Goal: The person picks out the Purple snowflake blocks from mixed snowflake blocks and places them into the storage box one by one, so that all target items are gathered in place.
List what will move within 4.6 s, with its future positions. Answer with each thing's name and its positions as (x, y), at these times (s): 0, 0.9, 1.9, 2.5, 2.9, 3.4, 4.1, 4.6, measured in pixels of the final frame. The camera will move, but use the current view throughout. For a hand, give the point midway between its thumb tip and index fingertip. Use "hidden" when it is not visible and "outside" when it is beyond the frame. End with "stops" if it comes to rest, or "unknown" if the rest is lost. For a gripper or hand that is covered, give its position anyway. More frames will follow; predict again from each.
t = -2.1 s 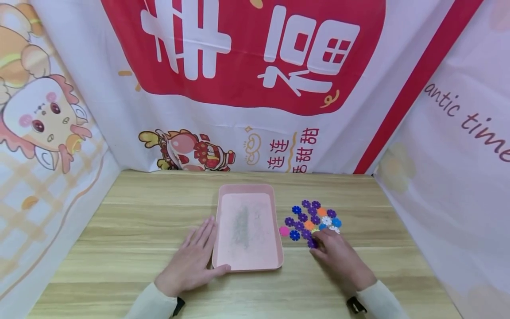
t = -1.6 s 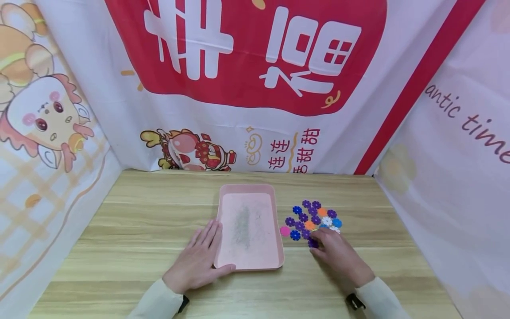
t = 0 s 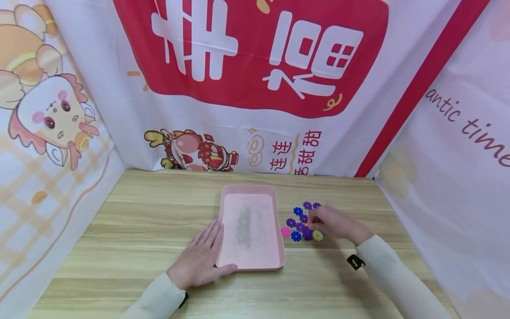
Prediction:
purple snowflake block: (308, 232) (257, 232) (236, 254) stops
right hand: (305, 228) (253, 227) (232, 246) (237, 244) (259, 227) (285, 217) (284, 223) (285, 222)

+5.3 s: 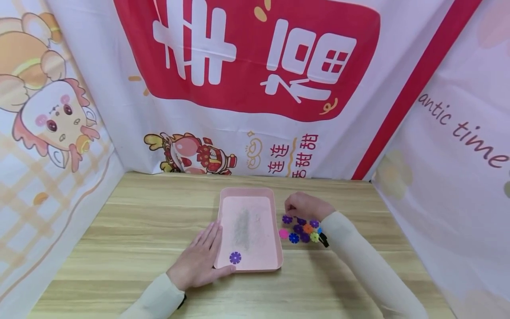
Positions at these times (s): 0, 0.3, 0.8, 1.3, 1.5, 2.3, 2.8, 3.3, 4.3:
purple snowflake block: (287, 219) (281, 216) (253, 221) (237, 235) (235, 239) (235, 243) stops
right hand: (283, 215) (277, 212) (249, 216) (233, 229) (230, 232) (231, 237) (234, 233) (262, 219) (291, 230)

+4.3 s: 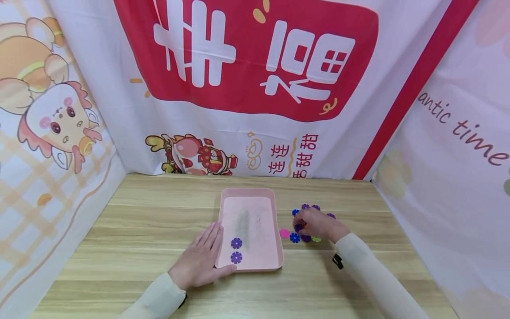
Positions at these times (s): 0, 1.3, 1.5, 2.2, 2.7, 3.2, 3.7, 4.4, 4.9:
purple snowflake block: (299, 227) (299, 225) (296, 218) (260, 214) (238, 225) (237, 228) stops
right hand: (292, 230) (297, 221) (293, 215) (257, 211) (235, 220) (232, 223) (234, 224) (259, 212) (292, 223)

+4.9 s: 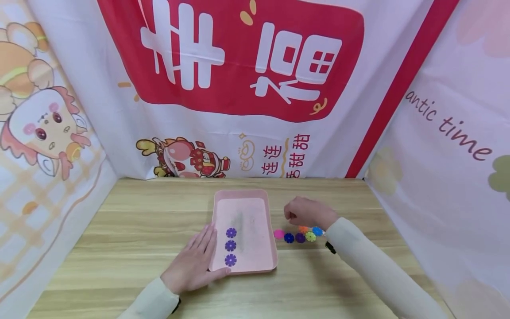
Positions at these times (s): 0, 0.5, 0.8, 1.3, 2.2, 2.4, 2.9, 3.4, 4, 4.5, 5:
purple snowflake block: (300, 237) (300, 237) (299, 236) (299, 236) (298, 222) (288, 214) (249, 212) (232, 218) stops
right hand: (285, 223) (293, 239) (292, 239) (292, 236) (295, 220) (284, 211) (246, 208) (230, 215) (228, 217) (228, 216) (237, 213)

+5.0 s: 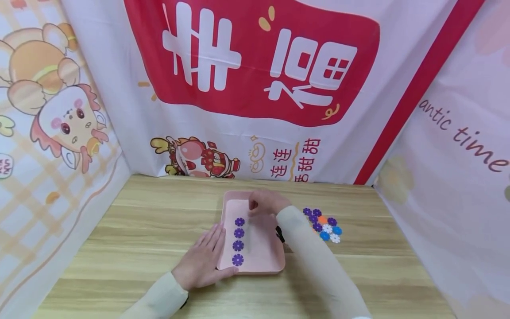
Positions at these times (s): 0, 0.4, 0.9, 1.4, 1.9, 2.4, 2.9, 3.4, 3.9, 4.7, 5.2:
purple snowflake block: (304, 224) (304, 224) (304, 224) (304, 224) (303, 224) (303, 224) (307, 218) (292, 204) (264, 205) (240, 210) (241, 211)
right hand: (246, 213) (265, 204) (292, 210) (300, 224) (299, 225) (299, 224) (301, 215) (287, 200) (260, 201) (237, 206) (239, 206)

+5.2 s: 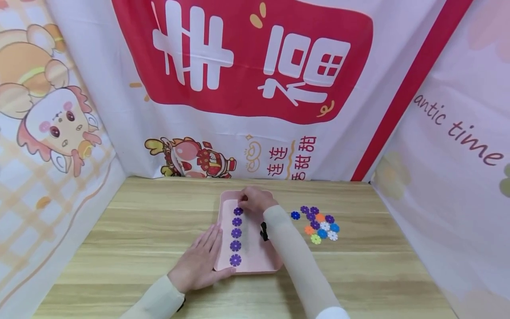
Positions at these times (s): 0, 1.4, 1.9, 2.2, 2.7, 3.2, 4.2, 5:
purple snowflake block: (329, 219) (329, 219) (329, 219) (329, 219) (329, 219) (330, 219) (291, 214) (262, 243)
right hand: (236, 205) (320, 215) (323, 218) (322, 218) (324, 219) (326, 217) (289, 211) (257, 239)

